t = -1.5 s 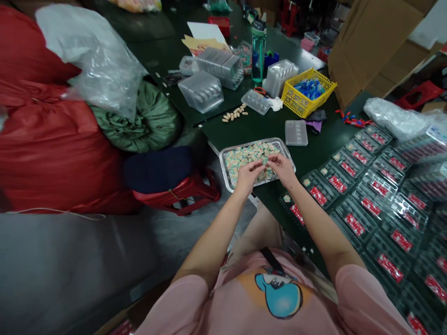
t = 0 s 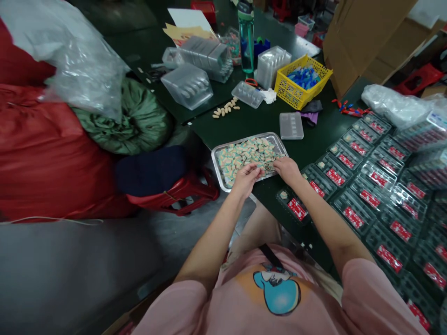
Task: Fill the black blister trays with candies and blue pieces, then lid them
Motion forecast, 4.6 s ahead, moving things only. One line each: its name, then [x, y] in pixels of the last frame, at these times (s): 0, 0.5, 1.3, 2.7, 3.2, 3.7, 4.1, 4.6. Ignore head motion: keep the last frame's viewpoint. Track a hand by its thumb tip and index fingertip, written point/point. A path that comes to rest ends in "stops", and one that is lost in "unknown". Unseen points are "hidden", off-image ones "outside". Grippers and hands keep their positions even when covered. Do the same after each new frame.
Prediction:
small stack of beige-green candies: [260, 168] [262, 167] [297, 155] [387, 136] [386, 136] [386, 136] [392, 136] hidden
left hand: [262, 169]/[259, 166] [266, 168]/[262, 165] [275, 159]/[268, 153] [307, 147]/[304, 141] [307, 147]/[305, 140] unknown
right hand: [274, 167]/[274, 169] [272, 163]/[270, 162] [273, 160]/[273, 156] [387, 140]/[382, 138] [386, 139]/[383, 137] [385, 138]/[382, 138] [324, 139]/[320, 138] [278, 159]/[273, 156]

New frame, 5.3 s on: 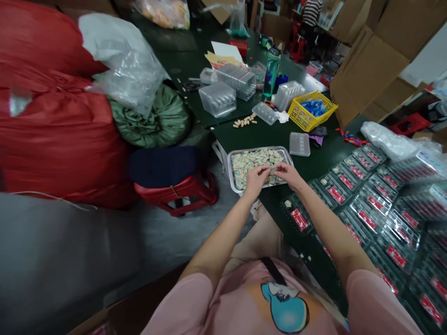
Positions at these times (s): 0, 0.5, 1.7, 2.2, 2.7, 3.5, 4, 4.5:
small stack of beige-green candies: [271, 170] [270, 171] [263, 179] [261, 178] [266, 180] [271, 181] [271, 181] [281, 180]
left hand: [269, 170]/[270, 168] [269, 173]/[268, 171] [265, 177]/[261, 176] [265, 177]/[261, 176] [271, 181]/[269, 177] [271, 184]/[270, 177] [272, 185]/[273, 178] [281, 183]/[277, 176]
right hand: [273, 173]/[274, 169] [270, 172]/[272, 169] [266, 178]/[265, 177] [285, 176]/[284, 175] [283, 173]/[281, 172] [274, 182]/[271, 180] [273, 183]/[271, 183] [280, 184]/[279, 179]

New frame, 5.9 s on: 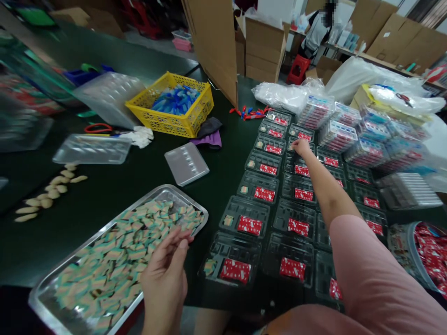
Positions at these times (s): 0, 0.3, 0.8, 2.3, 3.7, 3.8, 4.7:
left hand: [187, 241]/[177, 228] [189, 240]/[177, 227] [185, 240]/[175, 228] [147, 276]/[144, 256] [117, 287]/[112, 268] [117, 286]/[112, 270] [113, 295]/[118, 288]
right hand: [294, 147]/[291, 146] [294, 147]/[292, 146] [292, 148]/[290, 148] [187, 224]/[173, 222] [171, 234]/[158, 236] [177, 233]/[165, 235] [161, 243]/[160, 238]

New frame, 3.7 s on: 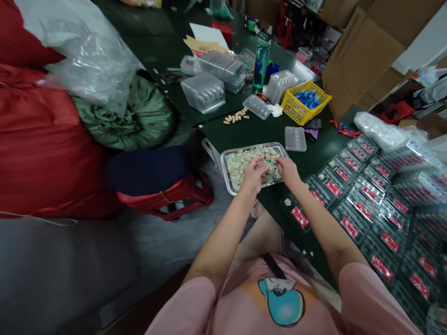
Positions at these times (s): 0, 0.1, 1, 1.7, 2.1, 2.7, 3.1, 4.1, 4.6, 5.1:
small stack of beige-green candies: hidden hidden [263, 169] [270, 169] [265, 168] [273, 170] [268, 173] [283, 177] stops
left hand: [270, 167]/[264, 159] [270, 167]/[265, 160] [268, 169]/[263, 169] [271, 173]/[268, 171] [267, 170]/[262, 169] [274, 175]/[268, 173] [271, 175]/[264, 174] [281, 179]/[275, 177] stops
right hand: [278, 165]/[272, 162] [279, 167]/[273, 164] [279, 165]/[277, 163] [275, 168]/[271, 166] [273, 168]/[271, 166] [276, 170]/[276, 166] [280, 173]/[280, 169] [288, 179]/[286, 176] stops

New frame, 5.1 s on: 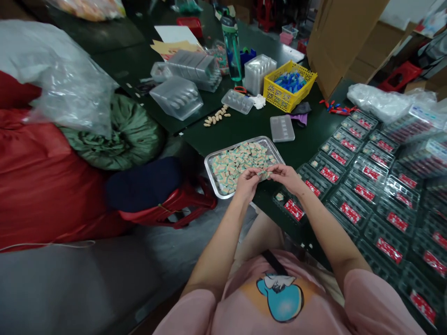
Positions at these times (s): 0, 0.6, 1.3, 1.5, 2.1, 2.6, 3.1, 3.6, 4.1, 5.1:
small stack of beige-green candies: [265, 174] [290, 173] [396, 167] [406, 165] [374, 148] [384, 144] [369, 157] [365, 159] [366, 159] hidden
small stack of beige-green candies: hidden [276, 176] [298, 168] [307, 166] [306, 165] [304, 164] [304, 167] [302, 167] [300, 168] [257, 188]
left hand: [264, 176]/[258, 174] [278, 178]/[272, 175] [299, 170]/[293, 166] [308, 168]/[301, 164] [307, 167]/[300, 164] [305, 166]/[298, 163] [305, 168]/[298, 164] [303, 169]/[296, 165] [302, 169]/[294, 167] [260, 190]/[255, 188]
right hand: [270, 176]/[269, 172] [283, 176]/[281, 168] [379, 168]/[380, 169] [391, 165]/[394, 167] [361, 150]/[366, 152] [371, 148]/[372, 149] [357, 161]/[358, 161] [359, 162]/[358, 161] [361, 161]/[356, 160] [286, 177]/[283, 176]

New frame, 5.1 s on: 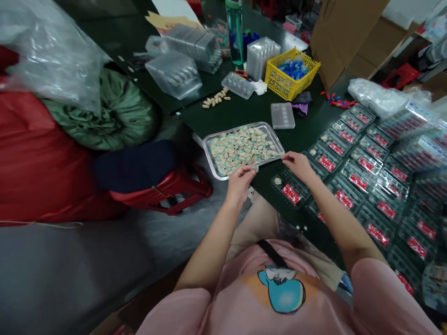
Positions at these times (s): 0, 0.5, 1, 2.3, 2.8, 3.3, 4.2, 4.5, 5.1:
small stack of beige-green candies: [255, 168] [254, 170] [253, 169] [265, 164] [330, 158] [346, 167] [345, 169] hidden hidden
left hand: [258, 171]/[253, 169] [256, 173]/[250, 169] [255, 171]/[249, 167] [269, 168]/[261, 163] [295, 173]/[291, 165] [285, 172]/[281, 166] [268, 167]/[263, 161] [239, 163]/[234, 158] [236, 168]/[234, 163]
right hand: [284, 162]/[281, 161] [275, 155]/[274, 151] [274, 153]/[269, 150] [267, 167]/[264, 161] [329, 161]/[328, 160] [344, 169]/[345, 168] [347, 170]/[343, 170] [328, 161]/[326, 159] [270, 156]/[269, 154]

